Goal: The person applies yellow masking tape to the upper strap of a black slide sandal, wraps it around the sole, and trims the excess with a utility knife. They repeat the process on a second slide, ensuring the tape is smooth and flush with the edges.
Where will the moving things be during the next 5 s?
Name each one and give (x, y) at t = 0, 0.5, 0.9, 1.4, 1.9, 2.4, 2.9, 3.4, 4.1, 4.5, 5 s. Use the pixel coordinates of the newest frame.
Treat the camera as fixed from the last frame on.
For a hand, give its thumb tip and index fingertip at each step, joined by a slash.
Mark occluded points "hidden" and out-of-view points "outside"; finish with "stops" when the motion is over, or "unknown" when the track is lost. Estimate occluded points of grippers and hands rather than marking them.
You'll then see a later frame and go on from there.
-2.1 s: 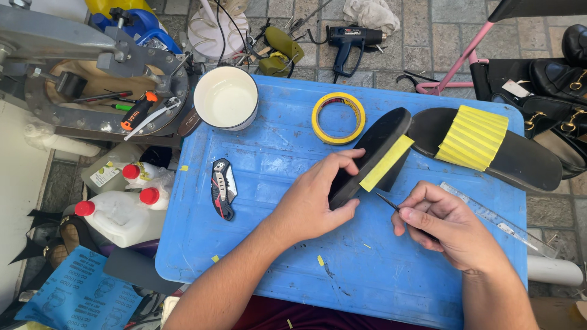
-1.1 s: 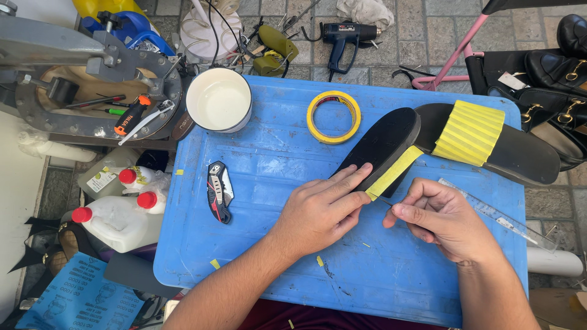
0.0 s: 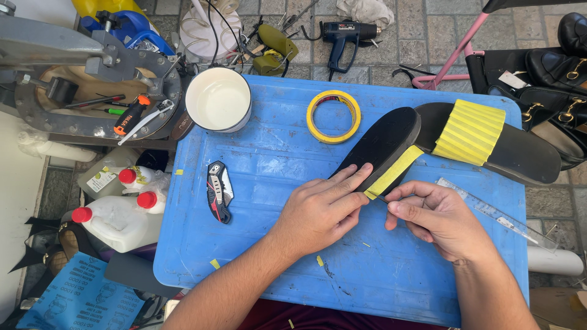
black slide sandal with one yellow tape strip: (371, 162) (371, 162) (370, 161) (367, 165) (368, 164) (365, 162) (365, 163) (365, 162) (364, 163) (364, 158) (354, 172)
black thread snips: (402, 209) (400, 210) (398, 209) (386, 205) (386, 203) (387, 203) (386, 204) (385, 203) (385, 203) (425, 192) (413, 177)
left hand: (357, 211)/(361, 200) (357, 208)/(352, 200) (358, 203)/(361, 176) (361, 193)/(356, 180) (359, 193)/(353, 186) (358, 197)/(355, 185) (352, 189)/(347, 187) (352, 189)/(347, 187) (352, 190)/(347, 188) (344, 189)/(334, 177) (333, 184)/(313, 167)
right hand: (397, 205)/(389, 201) (395, 206)/(391, 201) (394, 208)/(389, 200) (389, 213)/(382, 198) (392, 207)/(381, 208) (393, 202)/(384, 202) (391, 198)/(388, 199) (388, 199)/(388, 201) (387, 197)/(384, 198) (385, 199)/(412, 187) (382, 179)/(402, 167)

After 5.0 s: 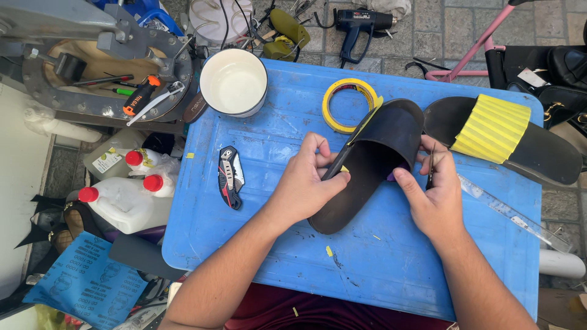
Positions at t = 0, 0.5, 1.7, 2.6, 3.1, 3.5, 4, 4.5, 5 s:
black slide sandal with one yellow tape strip: (369, 163) (363, 170) (369, 151) (370, 153) (380, 152) (377, 151) (376, 150) (369, 152) (374, 154)
black thread snips: (430, 171) (423, 174) (400, 217) (402, 215) (390, 207) (413, 181) (394, 196) (395, 208) (394, 206)
left hand: (346, 174)/(327, 156) (332, 183)/(316, 165) (335, 195)/(335, 187) (333, 201)/(376, 173) (331, 199)/(346, 168) (330, 199)/(337, 173) (330, 200)/(333, 177) (328, 201)/(359, 168) (331, 203)/(347, 175)
right hand: (397, 172)/(418, 161) (385, 179)/(416, 171) (402, 204)/(377, 212) (401, 208)/(378, 210) (379, 208)/(370, 170) (405, 185)/(407, 140) (389, 197)/(379, 157) (403, 205)/(390, 205) (402, 194)/(404, 202)

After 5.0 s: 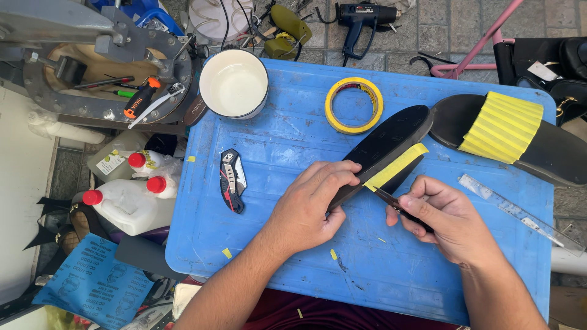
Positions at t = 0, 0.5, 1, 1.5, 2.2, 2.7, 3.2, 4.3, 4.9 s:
black thread snips: (402, 209) (397, 206) (396, 205) (395, 206) (391, 205) (433, 213) (390, 205) (408, 205) (406, 207)
left hand: (336, 208)/(352, 180) (338, 208)/(360, 185) (337, 208)/(356, 184) (339, 210)/(362, 185) (339, 208)/(360, 185) (337, 205)/(368, 174) (335, 201)/(338, 187) (349, 207)/(347, 206) (354, 216)/(353, 215)
right hand: (410, 196)/(411, 204) (403, 196)/(405, 202) (402, 196)/(404, 203) (401, 195)/(401, 203) (397, 203)/(400, 209) (409, 230)/(409, 191) (381, 211)/(378, 176) (405, 214)/(407, 184) (403, 214)/(404, 187)

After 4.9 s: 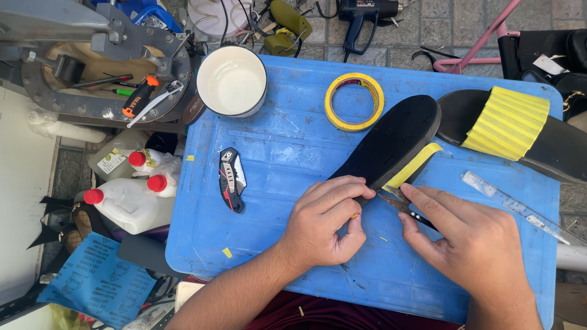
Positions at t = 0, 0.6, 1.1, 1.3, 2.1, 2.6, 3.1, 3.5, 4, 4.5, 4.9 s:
black slide sandal with one yellow tape strip: (385, 154) (385, 154) (383, 153) (384, 153) (381, 152) (381, 152) (381, 156) (370, 163) (373, 174) (382, 172) (379, 170)
black thread snips: (408, 209) (408, 208) (399, 211) (403, 209) (385, 213) (386, 215) (470, 182) (461, 179) (460, 193) (467, 193) (475, 190)
left hand: (355, 218)/(354, 217) (354, 218)/(352, 217) (352, 214)/(350, 213) (352, 215)/(350, 215) (364, 209)/(366, 188) (364, 208)/(364, 197) (338, 181)/(339, 180) (304, 172)/(318, 133) (385, 229)/(406, 161) (397, 226)/(415, 164) (386, 222)/(403, 154)
right hand: (405, 215)/(406, 188) (405, 213)/(408, 187) (398, 221)/(400, 196) (399, 214)/(402, 189) (393, 214)/(375, 202) (391, 216)/(374, 207) (436, 177)/(455, 186) (411, 181)/(438, 189) (408, 198)/(435, 199) (417, 194)/(441, 200) (435, 191)/(448, 194)

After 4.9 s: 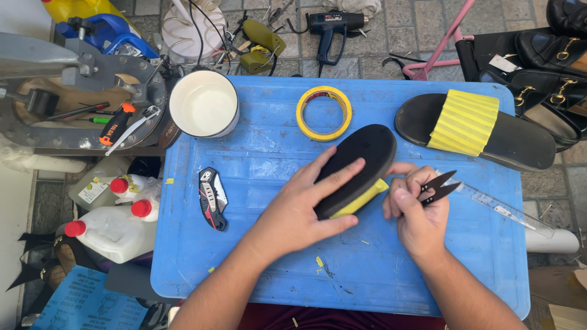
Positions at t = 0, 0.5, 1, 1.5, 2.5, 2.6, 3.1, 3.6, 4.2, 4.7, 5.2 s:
black thread snips: (436, 189) (406, 181) (395, 184) (396, 197) (392, 191) (392, 191) (392, 191) (403, 190) (394, 213) (407, 181) (401, 200)
left hand: (356, 227)/(363, 162) (348, 224)/(354, 159) (347, 222)/(351, 160) (348, 222)/(351, 158) (348, 220)/(351, 158) (346, 220)/(350, 159) (347, 221)/(353, 160) (346, 221)/(352, 159) (348, 219)/(350, 157) stops
right hand: (401, 193)/(413, 195) (384, 189)/(381, 181) (408, 187)/(387, 178) (392, 207)/(385, 184) (389, 197)/(383, 179) (389, 198)/(384, 180) (389, 197)/(383, 181) (403, 186)/(392, 174) (370, 192)/(375, 182) (375, 186)/(375, 177) (371, 188)/(376, 177)

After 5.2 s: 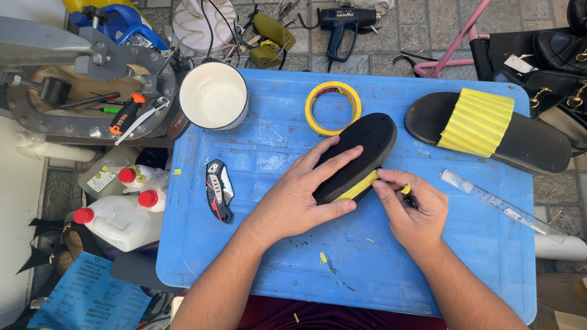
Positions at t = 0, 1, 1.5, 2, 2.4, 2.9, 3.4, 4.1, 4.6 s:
black slide sandal with one yellow tape strip: (343, 168) (341, 167) (336, 162) (336, 160) (337, 160) (330, 170) (340, 170) (339, 156) (341, 157)
black thread snips: (408, 197) (398, 184) (380, 206) (382, 203) (380, 205) (396, 187) (411, 187) (421, 179) (424, 183)
yellow masking tape roll: (333, 108) (333, 108) (333, 108) (333, 108) (333, 108) (333, 108) (333, 108) (332, 111) (316, 74)
left hand: (355, 211)/(359, 150) (353, 209)/(356, 147) (353, 220)/(362, 198) (354, 217)/(359, 193) (336, 203)/(354, 193) (297, 155)/(303, 143) (255, 156)/(262, 155) (310, 141)/(324, 122) (299, 109)/(298, 92)
right hand: (378, 184)/(383, 173) (378, 179)/(383, 168) (360, 198)/(380, 175) (361, 198)/(383, 164) (357, 198)/(388, 163) (359, 188)/(383, 159) (367, 191)/(389, 179) (390, 178)/(397, 166) (390, 180)/(396, 167)

